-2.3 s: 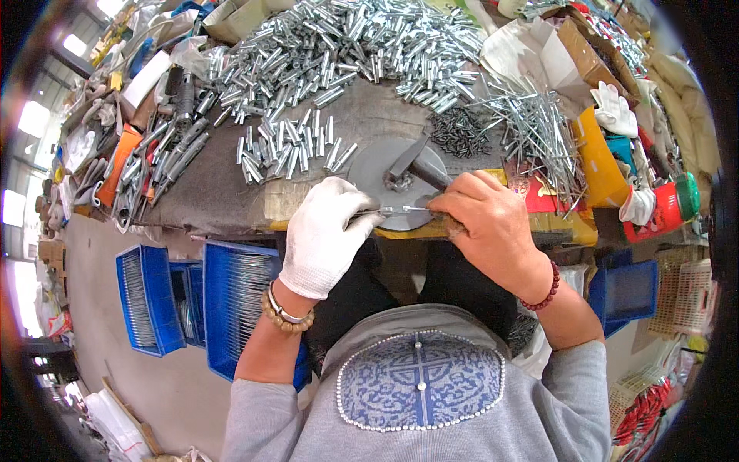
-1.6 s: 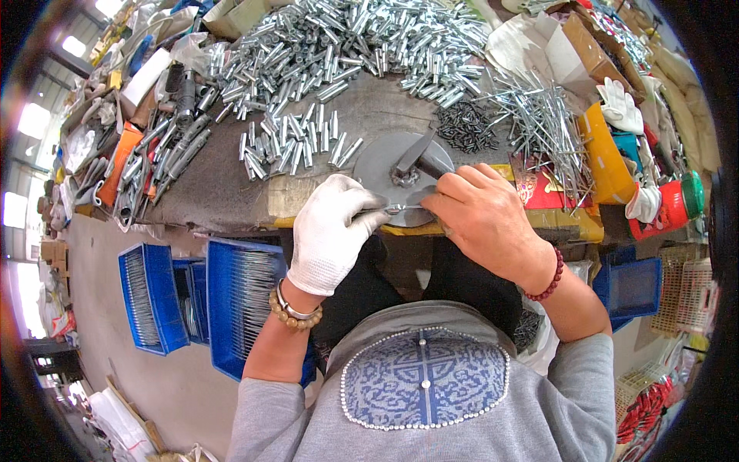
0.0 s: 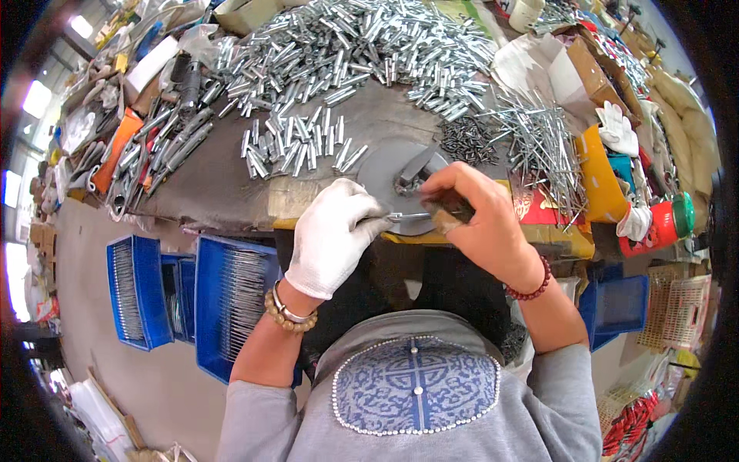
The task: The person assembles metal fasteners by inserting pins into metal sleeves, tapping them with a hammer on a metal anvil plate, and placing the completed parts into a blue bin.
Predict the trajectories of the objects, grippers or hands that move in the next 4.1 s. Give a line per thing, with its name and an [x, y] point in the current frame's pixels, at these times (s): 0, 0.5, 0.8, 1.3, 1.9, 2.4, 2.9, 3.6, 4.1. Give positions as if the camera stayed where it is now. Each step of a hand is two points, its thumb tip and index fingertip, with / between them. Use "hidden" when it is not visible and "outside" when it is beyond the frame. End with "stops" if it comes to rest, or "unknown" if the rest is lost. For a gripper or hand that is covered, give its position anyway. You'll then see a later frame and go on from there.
dark-handled hammer: [430, 173] [430, 173] [430, 173] [430, 173] [444, 173] [426, 206] [446, 201] stops
silver metal sleeve: [390, 217] [392, 216] [391, 216] [392, 214] [392, 211] [391, 215] [390, 221] [379, 222] [241, 296]
long thin metal pin: [416, 215] hidden hidden hidden [431, 210] [413, 214] [415, 231] [398, 263] [270, 316]
left hand: [379, 226]/[378, 214] [379, 228]/[380, 211] [379, 225]/[379, 204] [371, 231]/[357, 215] [381, 222]/[373, 210] [378, 227]/[375, 215] [376, 226]/[376, 209] [387, 245]/[361, 208] [250, 303]/[234, 295]
right hand: [440, 213]/[428, 191] [418, 222]/[378, 189] [410, 216]/[373, 180] [388, 231]/[349, 189] [478, 209]/[461, 163] [472, 240]/[436, 204] [446, 250]/[438, 233] [409, 291]/[395, 278] [403, 276]/[396, 258]

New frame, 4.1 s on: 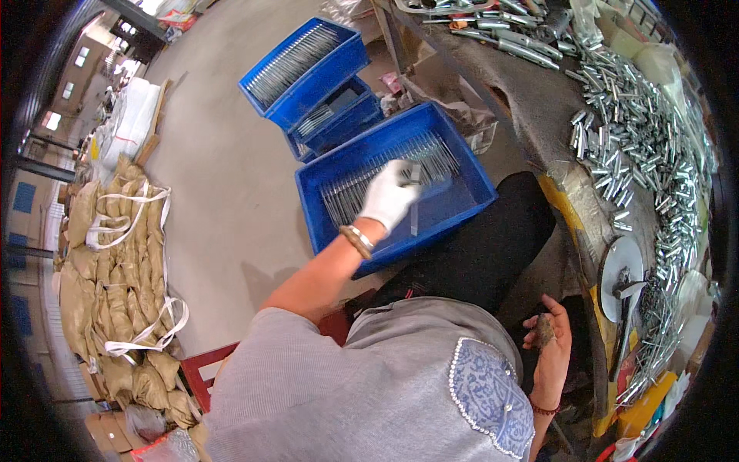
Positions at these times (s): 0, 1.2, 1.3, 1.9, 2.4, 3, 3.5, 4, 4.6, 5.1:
silver metal sleeve: [622, 226] [622, 226] [622, 226] [619, 229] [607, 279] [599, 274] [602, 278] [603, 282] [601, 287] [599, 289]
left hand: [416, 190]/[408, 167] [470, 127]/[469, 115] [572, 183]/[582, 168] [600, 223]/[613, 202] [593, 279]/[602, 272] [588, 276]/[593, 264] [588, 274]/[595, 265] [586, 275]/[594, 266] [585, 278]/[593, 271] [581, 279]/[593, 275]
right hand: [542, 316]/[544, 298] [524, 317]/[525, 299] [525, 321]/[526, 303] [626, 363]/[632, 356] [630, 343]/[639, 331] [604, 323]/[608, 310] [602, 325]/[611, 316] [598, 322]/[608, 311] [603, 320]/[607, 308] [621, 329]/[630, 318]

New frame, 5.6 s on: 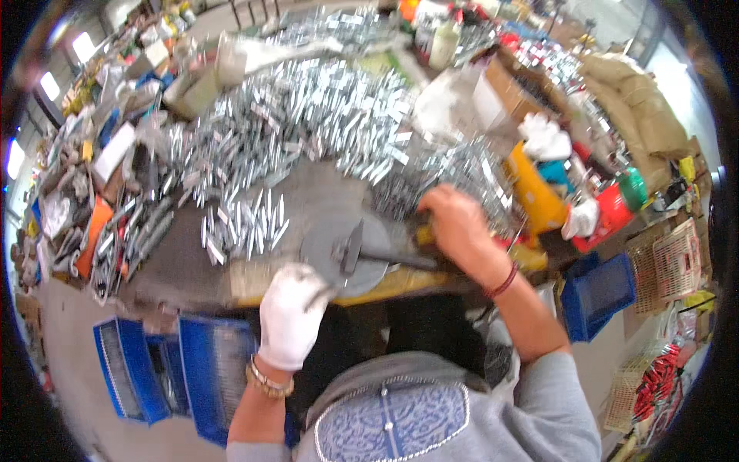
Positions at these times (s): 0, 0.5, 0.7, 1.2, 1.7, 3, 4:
dark-handled hammer: [381, 255] [381, 255] [381, 255] [381, 255] [381, 255] [380, 262] [381, 218]
silver metal sleeve: [327, 291] [333, 287] [333, 285] [321, 288] [342, 280] [340, 282] [343, 262]
long thin metal pin: [352, 285] [357, 280] [359, 278] hidden hidden [373, 280] hidden
left hand: [327, 293]/[325, 286] [327, 296]/[324, 286] [327, 293]/[326, 284] [321, 300]/[319, 292] [332, 290]/[331, 279] [331, 292]/[330, 283] [331, 272]/[327, 264]
right hand: [434, 214]/[422, 207] [428, 216]/[419, 211] [430, 216]/[422, 211] [349, 284]/[329, 270] [368, 277]/[344, 249] [413, 285]/[377, 260] [417, 313]/[411, 303]

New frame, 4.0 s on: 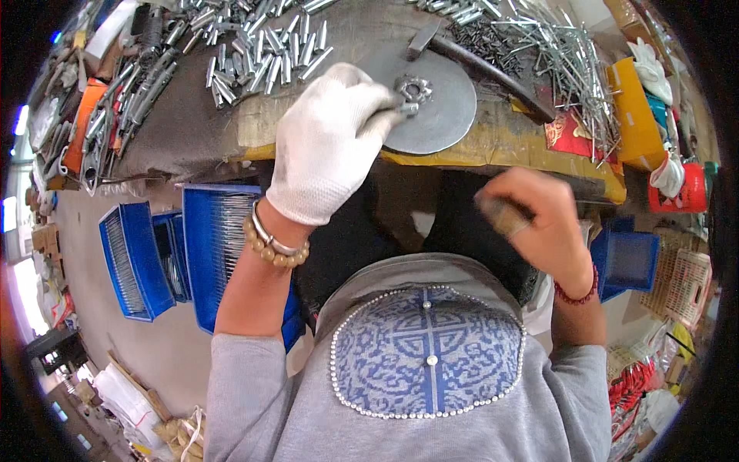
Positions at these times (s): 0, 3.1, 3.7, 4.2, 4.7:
silver metal sleeve: [406, 110] hidden [437, 126] [397, 109] [399, 114]
long thin metal pin: hidden hidden hidden [425, 215] [520, 82]
left hand: [386, 120]/[383, 109] [433, 133]/[409, 104] [437, 149]/[416, 118] [379, 103]/[378, 90] [378, 108]/[375, 96]

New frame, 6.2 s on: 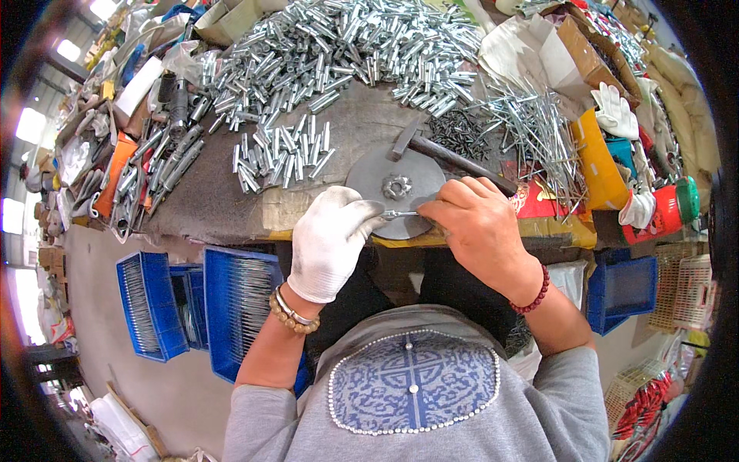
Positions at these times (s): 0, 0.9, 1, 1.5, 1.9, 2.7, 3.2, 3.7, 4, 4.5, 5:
dark-handled hammer: [441, 154] [441, 154] [441, 154] [441, 154] [441, 154] [441, 154] [441, 154] [441, 154] [439, 154] [447, 199] [428, 211]
long thin metal pin: [408, 214] [421, 218] [421, 218] [427, 215] [425, 214] hidden hidden hidden [424, 214] [427, 214] [406, 212]
right hand: [444, 223]/[428, 212] [507, 184]/[505, 168] [498, 174]/[495, 159] [493, 164]/[492, 153] [479, 176]/[477, 158] [395, 221]/[356, 188] [409, 212]/[369, 175] [401, 218]/[363, 187] [466, 183]/[450, 143] [485, 227]/[465, 189] [468, 241]/[433, 203]

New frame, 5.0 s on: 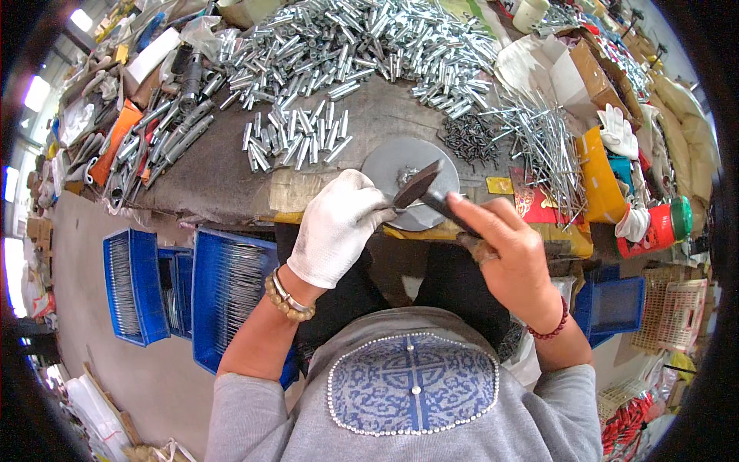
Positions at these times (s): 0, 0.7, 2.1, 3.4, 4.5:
dark-handled hammer: [441, 206] [463, 188] [449, 192] [485, 174] [451, 186]
long thin metal pin: [416, 207] [434, 201] [428, 201] [428, 200] [412, 247]
left hand: [385, 217]/[383, 205] [389, 215]/[382, 204] [376, 212]/[375, 200] [379, 214]/[377, 201] [375, 230]/[366, 198]
right hand: [475, 239]/[448, 197] [490, 223]/[473, 178] [465, 214]/[468, 193] [486, 207]/[473, 164] [420, 278]/[411, 256]

